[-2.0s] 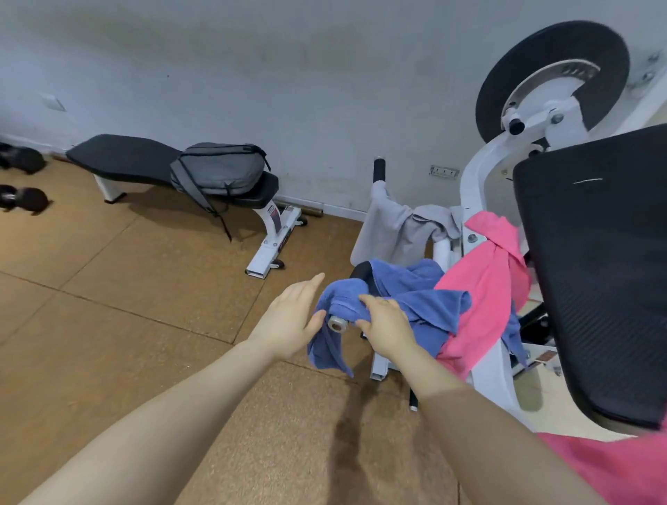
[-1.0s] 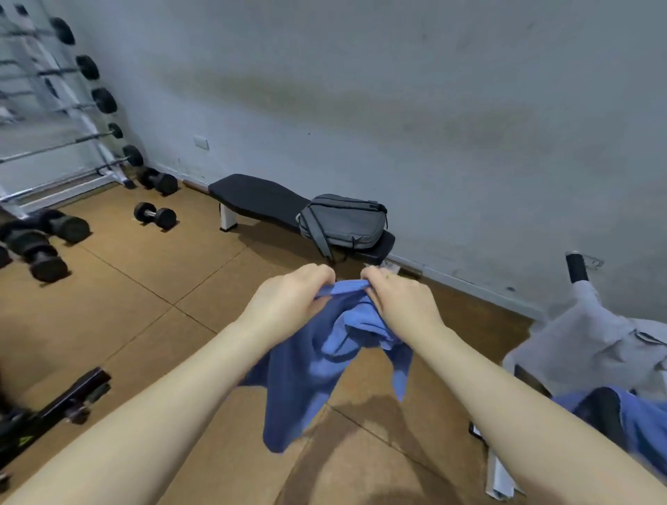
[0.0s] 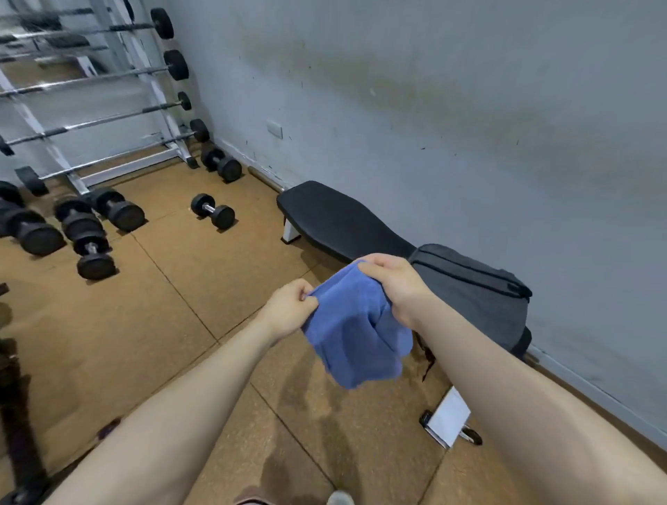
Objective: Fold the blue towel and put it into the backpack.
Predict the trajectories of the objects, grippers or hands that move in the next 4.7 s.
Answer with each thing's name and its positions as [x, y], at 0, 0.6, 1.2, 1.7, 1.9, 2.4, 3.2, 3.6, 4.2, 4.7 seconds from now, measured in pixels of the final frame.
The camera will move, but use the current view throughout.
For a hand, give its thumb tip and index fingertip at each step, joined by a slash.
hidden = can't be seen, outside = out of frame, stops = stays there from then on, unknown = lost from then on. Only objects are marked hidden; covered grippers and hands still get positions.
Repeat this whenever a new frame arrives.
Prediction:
blue towel: [357, 325] [298, 179] [328, 168] [332, 213] [334, 226] [331, 205] [310, 192] [318, 200] [321, 208] [332, 210]
left hand: [310, 300]/[312, 303] [286, 156]/[290, 162] [291, 144]/[296, 148] [317, 183]/[314, 185] [326, 192]/[323, 195] [312, 186]/[310, 189] [291, 183]/[287, 184] [294, 192]/[297, 189] [357, 243]/[354, 240] [355, 258]/[358, 241]
right hand: [361, 269]/[348, 276] [347, 174]/[343, 171] [377, 195]/[369, 192] [378, 221]/[373, 223] [379, 226]/[376, 227] [325, 192]/[325, 192] [313, 173]/[313, 171] [329, 186]/[328, 188] [359, 235]/[369, 231] [397, 231]/[397, 228]

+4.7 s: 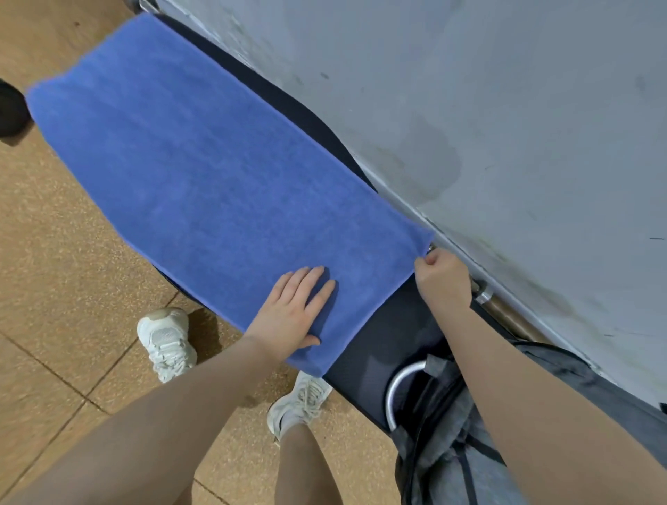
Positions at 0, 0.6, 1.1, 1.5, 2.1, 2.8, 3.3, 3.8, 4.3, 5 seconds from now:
blue towel: [229, 193] [222, 187] [185, 176] [178, 163] [167, 157] [293, 246] [322, 264] [323, 276] [322, 276] [323, 258]
left hand: [308, 365]/[316, 288] [223, 221]/[225, 201] [55, 109]/[49, 90] [54, 116]/[45, 125] [19, 102]/outside [272, 335]/[265, 331] [351, 383]/[346, 379] [349, 174]/[357, 157] [309, 142]/[308, 148] [329, 196]/[344, 168]
right hand: [426, 260]/[430, 272] [248, 178]/[254, 178] [147, 33]/[144, 33] [151, 26]/[164, 21] outside [407, 188]/[401, 181] [448, 277]/[442, 272] [439, 266]/[437, 270] [442, 269]/[439, 266] [356, 221]/[375, 196]

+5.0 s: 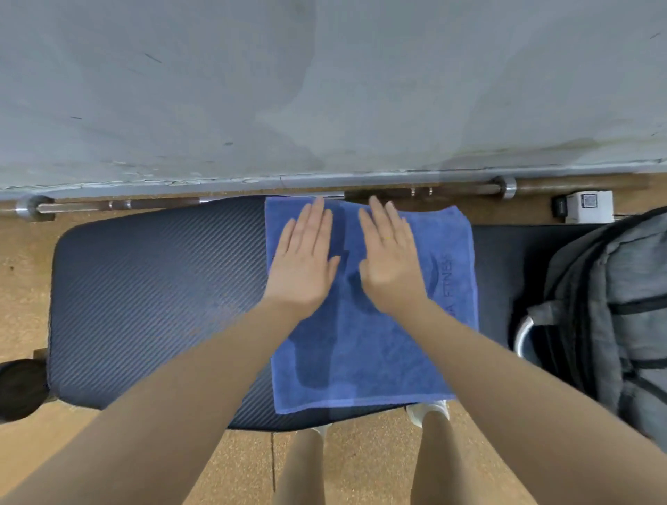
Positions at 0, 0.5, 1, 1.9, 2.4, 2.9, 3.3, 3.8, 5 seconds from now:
blue towel: [370, 307] [374, 301] [375, 308] [372, 322] [377, 330] [377, 332] [380, 346] [402, 397] [375, 319]
left hand: [331, 255]/[320, 218] [317, 314]/[303, 269] [304, 414]/[310, 389] [340, 397]/[318, 345] [267, 412]/[249, 394] [277, 417]/[280, 421] [271, 427]/[270, 420] [249, 439]/[259, 438] [343, 321]/[339, 285]
right hand: [371, 256]/[366, 217] [453, 316]/[471, 281] [477, 384]/[481, 382] [360, 393]/[363, 347] [476, 406]/[478, 425] [465, 417]/[464, 405] [475, 425]/[478, 431] [529, 431]/[530, 435] [357, 323]/[361, 288]

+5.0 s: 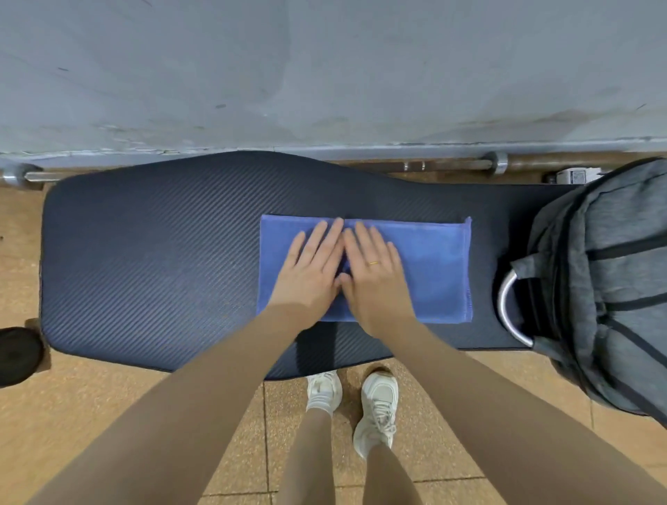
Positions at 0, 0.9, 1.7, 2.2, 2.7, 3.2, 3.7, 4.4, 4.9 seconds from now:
blue towel: [365, 271] [364, 273] [329, 266] [327, 270] [346, 264] [364, 267] [365, 265] [400, 256] [400, 256]
gray backpack: [599, 286] [599, 286] [599, 286] [599, 286] [599, 286] [599, 286] [599, 286] [599, 286] outside
left hand: [333, 272]/[330, 240] [411, 306]/[407, 234] [337, 280]/[349, 246] [263, 268]/[241, 248] [329, 273]/[322, 232] [377, 278]/[380, 254] [391, 331]/[375, 235] [538, 289]/[569, 247] [621, 311]/[665, 277]
right hand: [347, 273]/[351, 243] [442, 283]/[446, 288] [337, 280]/[346, 246] [332, 311]/[344, 252] [340, 273]/[342, 236] [385, 256]/[383, 248] [390, 275]/[393, 238] [546, 350]/[611, 292] outside

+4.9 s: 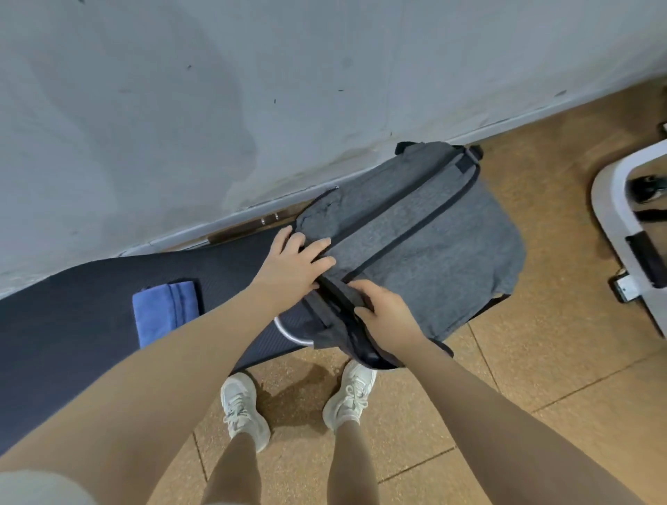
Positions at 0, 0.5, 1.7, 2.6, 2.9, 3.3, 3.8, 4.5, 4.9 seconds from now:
blue towel: [167, 310] [167, 310] [167, 310] [157, 326] [190, 301] [253, 307] [274, 263] [351, 262] [370, 223]
gray backpack: [412, 250] [401, 255] [397, 261] [438, 239] [433, 240] [430, 243] [429, 248] [410, 251] [415, 240]
left hand: [297, 301]/[314, 271] [406, 210]/[411, 204] [389, 218]/[383, 196] [210, 303]/[166, 283] [211, 292]/[209, 266] [237, 285]/[246, 279] [252, 244]/[271, 244] [349, 303]/[365, 267] [402, 244]/[400, 206]
right hand: [357, 303]/[347, 279] [423, 254]/[425, 232] [392, 261]/[397, 227] [321, 274]/[353, 247] [335, 275]/[355, 247] [343, 280]/[359, 250] [385, 275]/[392, 238] [409, 247]/[418, 224] [427, 222]/[439, 198]

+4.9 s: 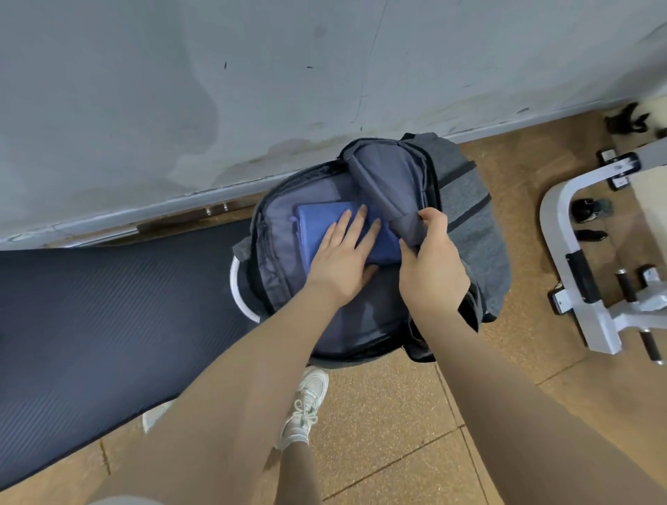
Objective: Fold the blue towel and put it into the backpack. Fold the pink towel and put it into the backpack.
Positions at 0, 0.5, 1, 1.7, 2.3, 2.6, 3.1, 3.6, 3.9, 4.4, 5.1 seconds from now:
blue towel: [339, 235] [283, 244] [245, 229] outside hidden hidden hidden hidden hidden hidden hidden
gray backpack: [380, 248] [353, 254] [345, 255] [340, 247] [313, 185] stops
left hand: [372, 260]/[374, 216] [277, 245]/[246, 222] [282, 236]/[261, 204] [173, 306]/[218, 277] outside outside outside outside outside outside outside
right hand: [405, 239]/[421, 212] [340, 254]/[350, 222] [308, 263]/[319, 229] [337, 356]/[343, 326] outside outside outside outside outside outside outside

